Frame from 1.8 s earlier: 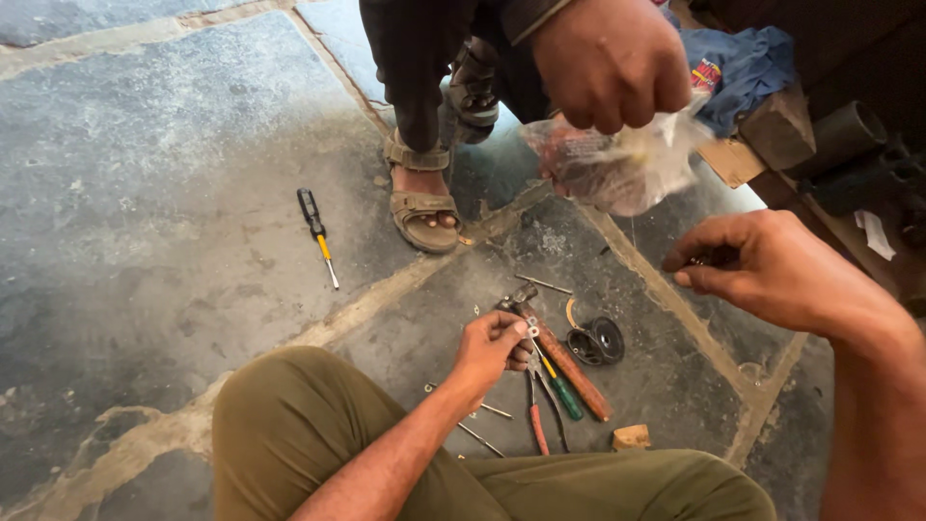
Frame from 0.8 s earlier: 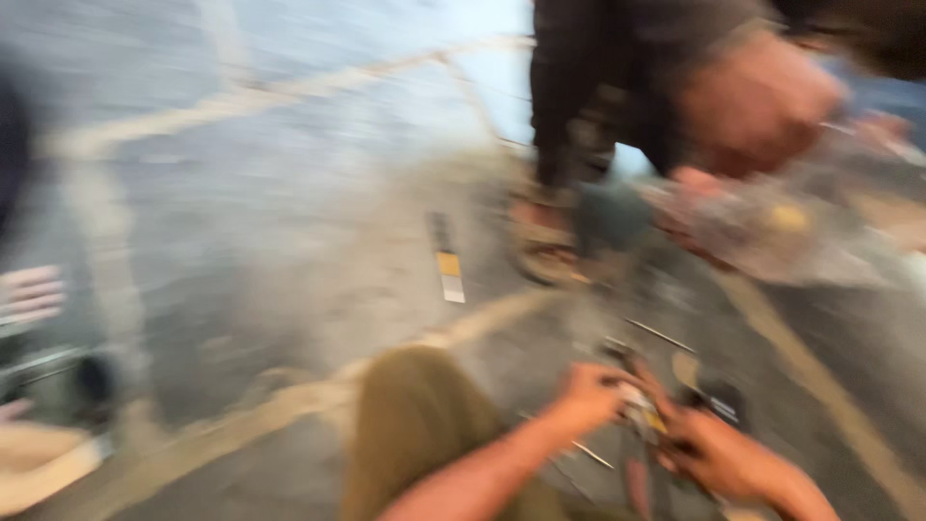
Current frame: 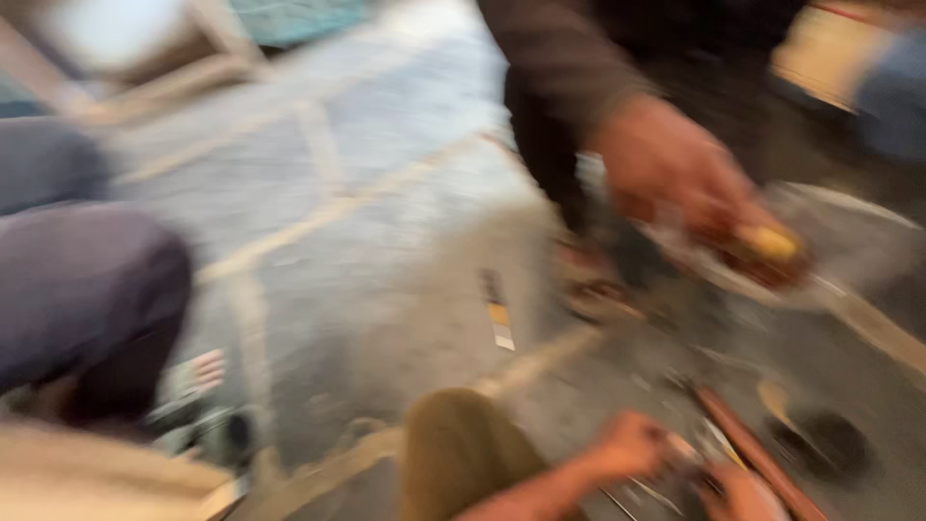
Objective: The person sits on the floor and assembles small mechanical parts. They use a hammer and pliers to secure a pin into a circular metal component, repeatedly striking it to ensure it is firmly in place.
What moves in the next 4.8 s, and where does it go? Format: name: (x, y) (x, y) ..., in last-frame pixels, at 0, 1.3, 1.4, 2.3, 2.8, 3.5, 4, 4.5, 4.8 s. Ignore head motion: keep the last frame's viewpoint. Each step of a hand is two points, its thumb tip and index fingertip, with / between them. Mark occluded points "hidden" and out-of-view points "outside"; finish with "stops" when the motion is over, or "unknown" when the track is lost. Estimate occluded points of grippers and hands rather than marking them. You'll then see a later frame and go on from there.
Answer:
small flat silver bracket: hidden hidden hidden (662, 422) (651, 418) (723, 399) (663, 406) hidden hidden
left hand: (657, 433)/(648, 438) (635, 455)/(642, 453) (632, 456)/(641, 453) (651, 410)/(662, 413) (644, 387)/(652, 402) (651, 392)/(647, 408) (625, 396)/(627, 390) (631, 383)/(632, 381) (648, 397)/(647, 387)
right hand: (655, 450)/(643, 425) (693, 106)/(705, 97) (667, 100)/(679, 88) (681, 388)/(677, 364) (669, 429)/(672, 411) (741, 409)/(723, 395) (665, 409)/(663, 395) outside outside

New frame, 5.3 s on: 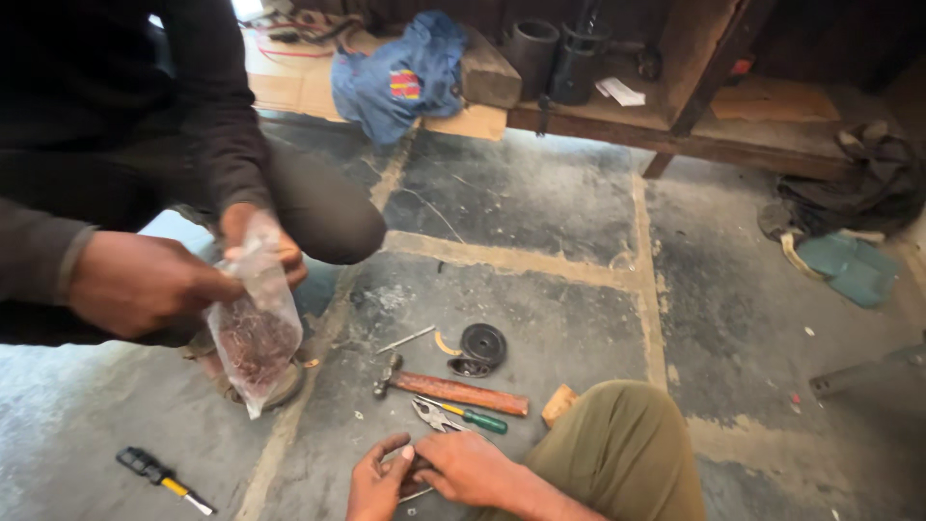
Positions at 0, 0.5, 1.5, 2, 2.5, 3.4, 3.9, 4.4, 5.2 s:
dark steel pin punch: outside outside outside outside (417, 514) (404, 488) (387, 518) (388, 469) (330, 448)
long thin silver bolt: (415, 495) (415, 495) (415, 495) (412, 486) outside stops
left hand: (407, 447)/(406, 437) (425, 455)/(415, 435) outside/(407, 503) (396, 514)/(390, 498) outside/(343, 515) outside outside (367, 508)/(374, 489) (335, 503)/(336, 497)
right hand: (424, 476)/(421, 449) (692, 76)/(703, 79) (458, 469)/(473, 446) (447, 511)/(453, 483) (461, 518)/(442, 504) (415, 486)/(414, 474) (397, 514)/(400, 508) (428, 410)/(441, 363) (449, 426)/(446, 402)

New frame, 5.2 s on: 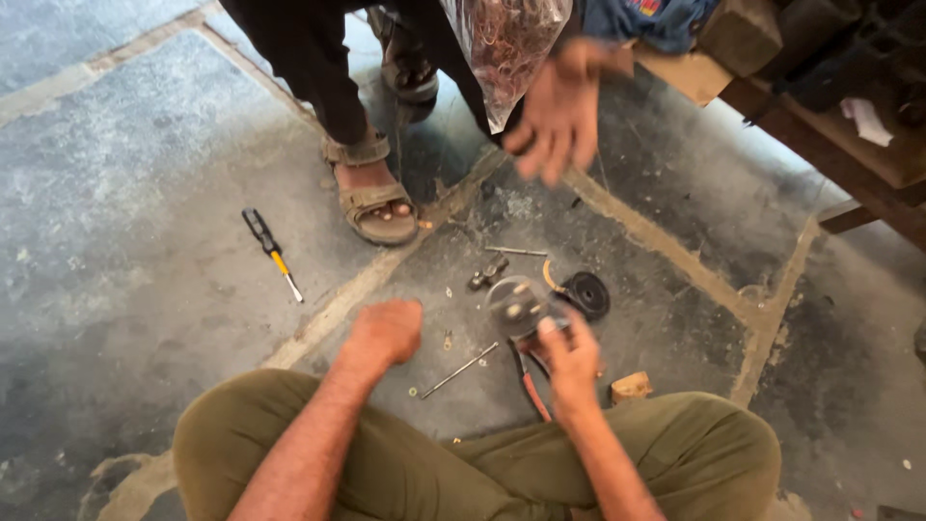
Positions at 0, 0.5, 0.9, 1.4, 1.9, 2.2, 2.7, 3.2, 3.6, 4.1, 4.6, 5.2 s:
ball-peen hammer with wooden handle: (492, 276) (492, 276) (492, 276) (492, 276) (492, 276) (492, 276) (492, 276) (492, 276) (492, 276) (492, 276) (522, 315) (517, 297)
circular metal motor housing: (521, 307) (468, 325) (504, 314) (441, 343) (449, 346) (460, 344) (452, 341) (452, 341) (464, 342) (467, 343) stops
dark steel pin punch: (440, 281) (418, 249) (433, 282) (426, 279) (446, 294) (460, 299) (448, 286) (447, 286) (468, 291) (458, 297) (457, 312) (456, 310)
left hand: (407, 328)/(407, 324) (424, 277)/(426, 274) (424, 302)/(420, 299) (437, 290)/(438, 282) (455, 309)/(456, 300) (466, 317)/(469, 307) (452, 305)/(452, 295) (450, 303)/(448, 292) (466, 311)/(469, 301) (462, 316)/(462, 306) (465, 323)/(471, 317) (469, 327)/(477, 323)
right hand: (547, 321)/(548, 302) (503, 344)/(497, 321) (530, 333)/(500, 333) (464, 342)/(471, 324) (484, 330)/(497, 309) (521, 342)/(541, 308) (530, 343)/(543, 306) (522, 342)/(544, 303) (518, 343)/(544, 305) (518, 342)/(544, 306) (524, 330)/(537, 311) (546, 343)/(551, 288)

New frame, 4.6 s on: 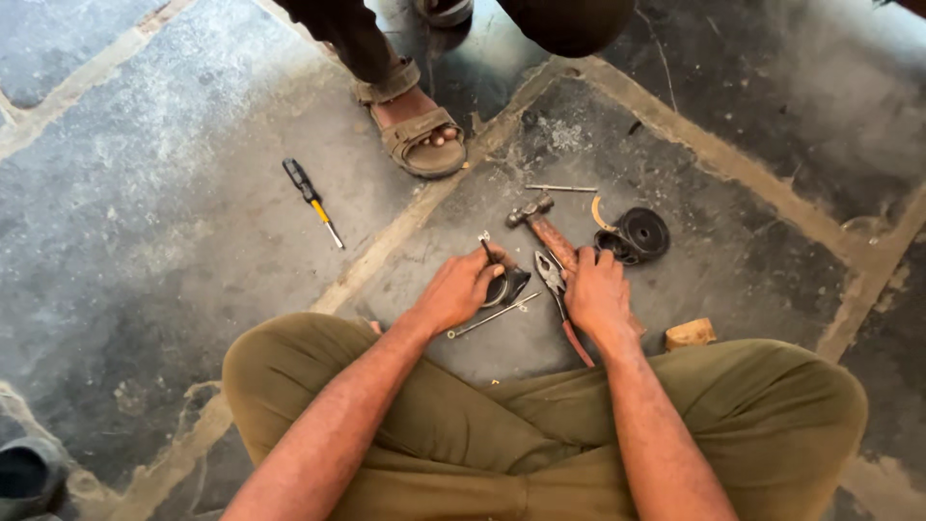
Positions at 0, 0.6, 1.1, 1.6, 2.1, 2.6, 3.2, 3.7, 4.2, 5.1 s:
ball-peen hammer with wooden handle: (564, 253) (489, 253) (447, 270) (489, 264) (513, 262) (526, 277) (572, 238) (575, 275) stops
circular metal motor housing: (503, 287) (507, 280) (512, 278) (513, 287) (516, 285) (516, 291) (518, 297) (505, 309) (502, 284) (498, 287)
dark steel pin punch: (488, 253) (500, 249) (511, 252) (507, 255) (520, 261) (524, 264) (528, 267) hidden hidden (561, 264)
left hand: (500, 264)/(507, 257) (505, 268)/(514, 264) (511, 270)/(519, 266) (510, 273)/(519, 270) (509, 282)/(519, 274) (508, 281)/(516, 275) (516, 290)/(516, 278) (513, 299)/(514, 282) (502, 328)/(508, 259) (510, 310)/(490, 237)
right hand: (567, 269)/(582, 248) (588, 288)/(595, 225) (582, 302)/(572, 229) (596, 315)/(591, 239) (580, 314)/(575, 236) (589, 327)/(585, 250) (599, 289)/(602, 233) (519, 290)/(510, 245) (538, 283)/(546, 268) (580, 283)/(583, 270)

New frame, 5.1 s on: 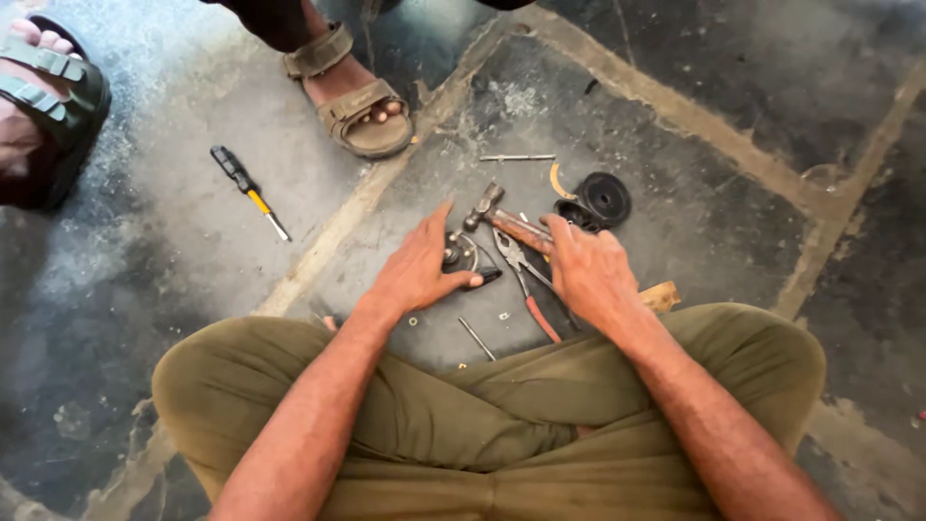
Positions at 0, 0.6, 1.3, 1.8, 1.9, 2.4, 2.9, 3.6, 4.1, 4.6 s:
ball-peen hammer with wooden handle: (528, 236) (528, 236) (528, 236) (528, 236) (528, 236) (528, 232) (637, 215) (556, 284) (605, 261) (641, 273)
circular metal motor housing: (466, 258) (451, 263) (467, 254) (480, 256) (463, 241) (457, 235) (433, 243) (442, 241) (448, 240) (456, 236)
dark steel pin punch: (527, 227) (550, 270) (528, 252) (505, 261) (500, 256) (499, 243) (501, 240) (502, 252) stops
left hand: (480, 280)/(453, 207) (461, 286)/(422, 238) (460, 286)/(460, 223) (487, 275)/(496, 228) (493, 275)/(501, 236) (497, 261)/(499, 247) (491, 258)/(499, 246) (495, 261)/(502, 247) (495, 266)/(502, 251) (482, 265)/(496, 254)
right hand: (547, 245)/(549, 232) (532, 265)/(531, 251) (542, 252)/(540, 245) (521, 261)/(516, 252) (510, 257)/(509, 245) (533, 249)/(546, 227) (624, 255)/(626, 225) (591, 330)/(602, 273) (604, 314)/(623, 252) (610, 323)/(644, 253)

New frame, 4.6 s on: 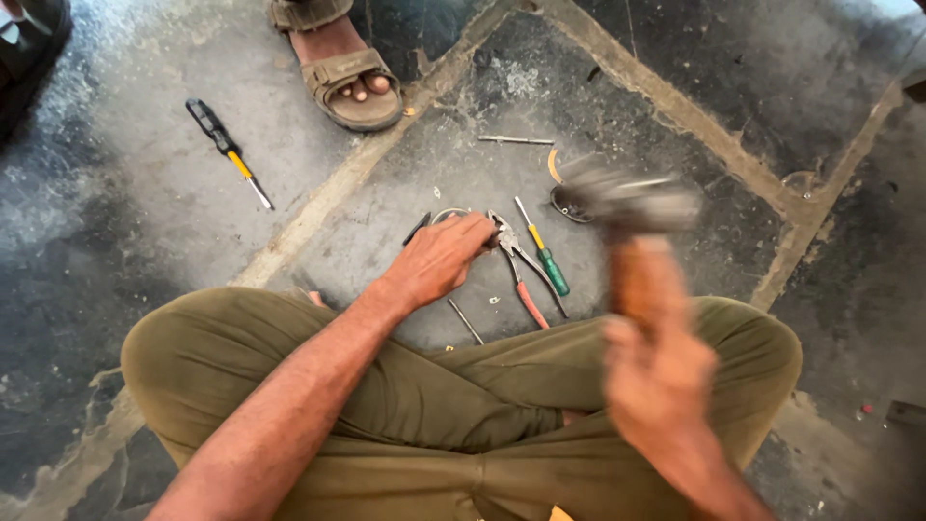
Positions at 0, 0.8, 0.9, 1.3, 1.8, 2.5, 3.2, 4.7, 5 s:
ball-peen hammer with wooden handle: (634, 260) (651, 276) (575, 272) (540, 269) (527, 190) (539, 226) stops
circular metal motor housing: (444, 221) (443, 220) (439, 218) (441, 218) (451, 231) (465, 248) (454, 234) hidden hidden
left hand: (469, 252)/(484, 241) (466, 252)/(489, 239) (467, 252)/(490, 238) (468, 249)/(487, 234) (479, 252)/(478, 235) (478, 263)/(465, 220) (470, 253)/(449, 211) (496, 250)/(497, 230) (491, 269)/(504, 230)
right hand: (603, 309)/(640, 240) (611, 319)/(642, 259) (572, 312)/(590, 262) (555, 308)/(575, 248) (527, 217)/(539, 178) (508, 265)/(512, 268) (526, 275)/(535, 253) unknown

